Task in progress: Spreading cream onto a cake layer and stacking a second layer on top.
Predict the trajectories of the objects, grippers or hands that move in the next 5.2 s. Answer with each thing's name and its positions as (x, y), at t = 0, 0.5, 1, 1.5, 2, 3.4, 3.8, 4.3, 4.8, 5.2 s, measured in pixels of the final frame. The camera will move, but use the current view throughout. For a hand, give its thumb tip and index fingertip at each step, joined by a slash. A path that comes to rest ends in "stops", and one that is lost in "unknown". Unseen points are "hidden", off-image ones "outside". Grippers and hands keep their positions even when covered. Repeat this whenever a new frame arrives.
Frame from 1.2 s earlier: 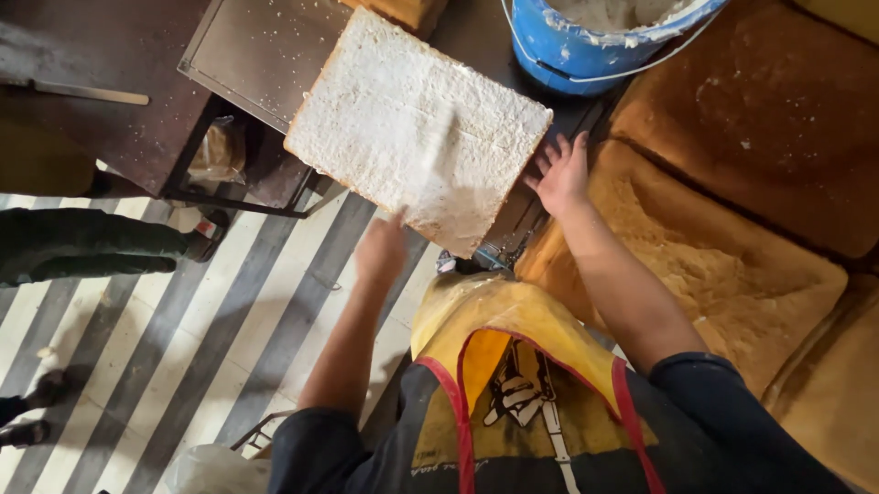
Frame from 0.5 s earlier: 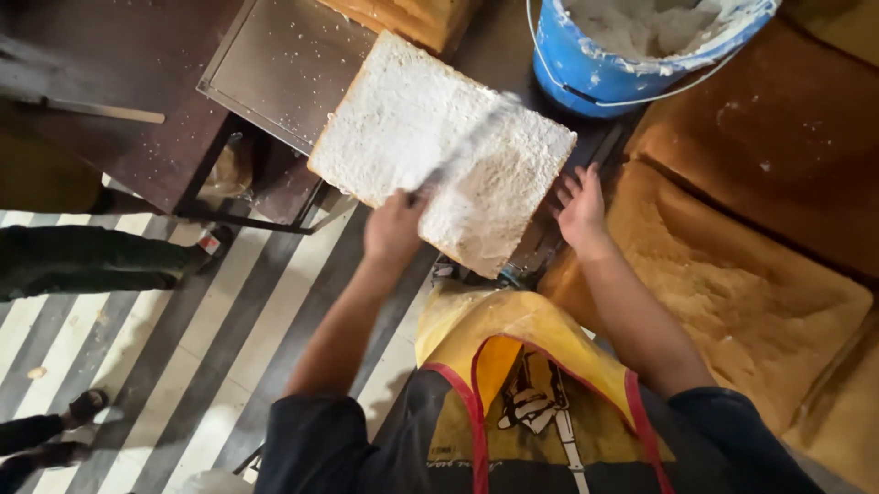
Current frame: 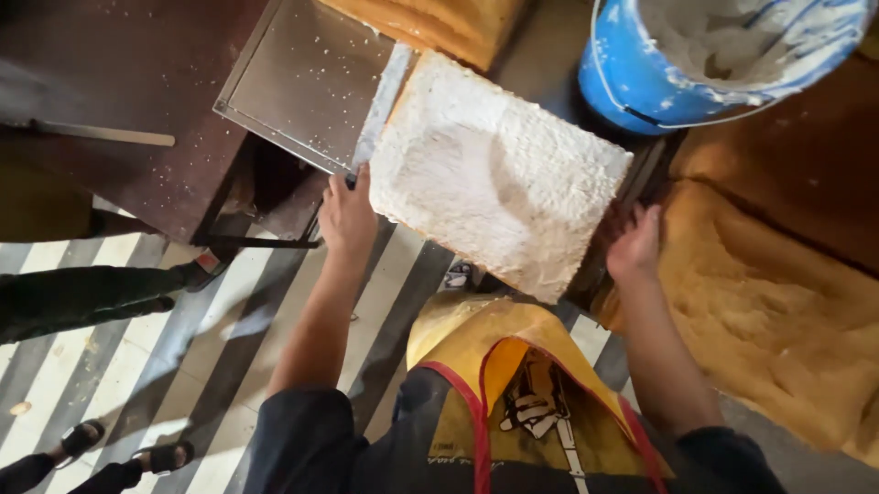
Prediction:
long icing spatula: (378, 117) (412, 157) (428, 202) (410, 228) (544, 294) hidden hidden hidden hidden (835, 120)
left hand: (362, 198)/(367, 166) (356, 233)/(371, 208) (366, 275)/(378, 251) (380, 290)/(379, 270) (482, 341)/(491, 324) (468, 170)/(481, 152) (346, 214)/(348, 207) (405, 231)/(410, 227) (394, 201)/(395, 195) (382, 202)/(383, 195)
right hand: (658, 208)/(630, 199) (659, 250)/(631, 240) (655, 263)/(628, 261) (641, 258)/(621, 262) (640, 265)/(588, 250) (624, 275)/(623, 255) (458, 197)/(443, 187) (461, 220)/(441, 212) (544, 217)/(551, 193) (621, 234)/(629, 217)

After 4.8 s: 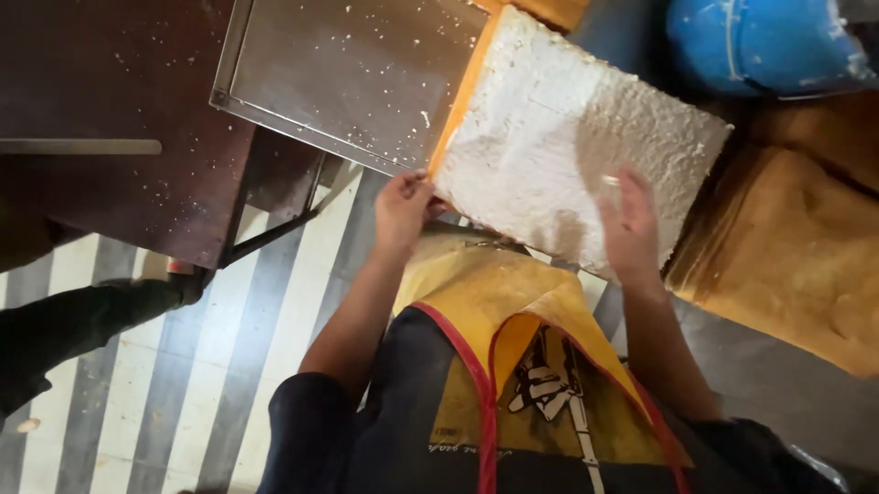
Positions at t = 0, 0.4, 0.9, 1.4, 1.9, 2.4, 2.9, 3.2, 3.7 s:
plain golden sponge cake layer: (552, 10) (552, 10) (552, 10) outside outside (732, 82) (833, 143) (707, 190) (659, 170)
left hand: (429, 186)/(428, 177) (414, 186)/(414, 177) (412, 111)/(408, 98) outside outside outside outside (477, 162)/(483, 129) (443, 165)/(441, 132)
right hand: (603, 204)/(612, 177) (686, 219)/(695, 197) (729, 117)/(711, 95) outside (692, 30)/(671, 27) (762, 58)/(746, 59) (822, 109)/(817, 104) (697, 210)/(694, 209) (659, 217)/(666, 216)

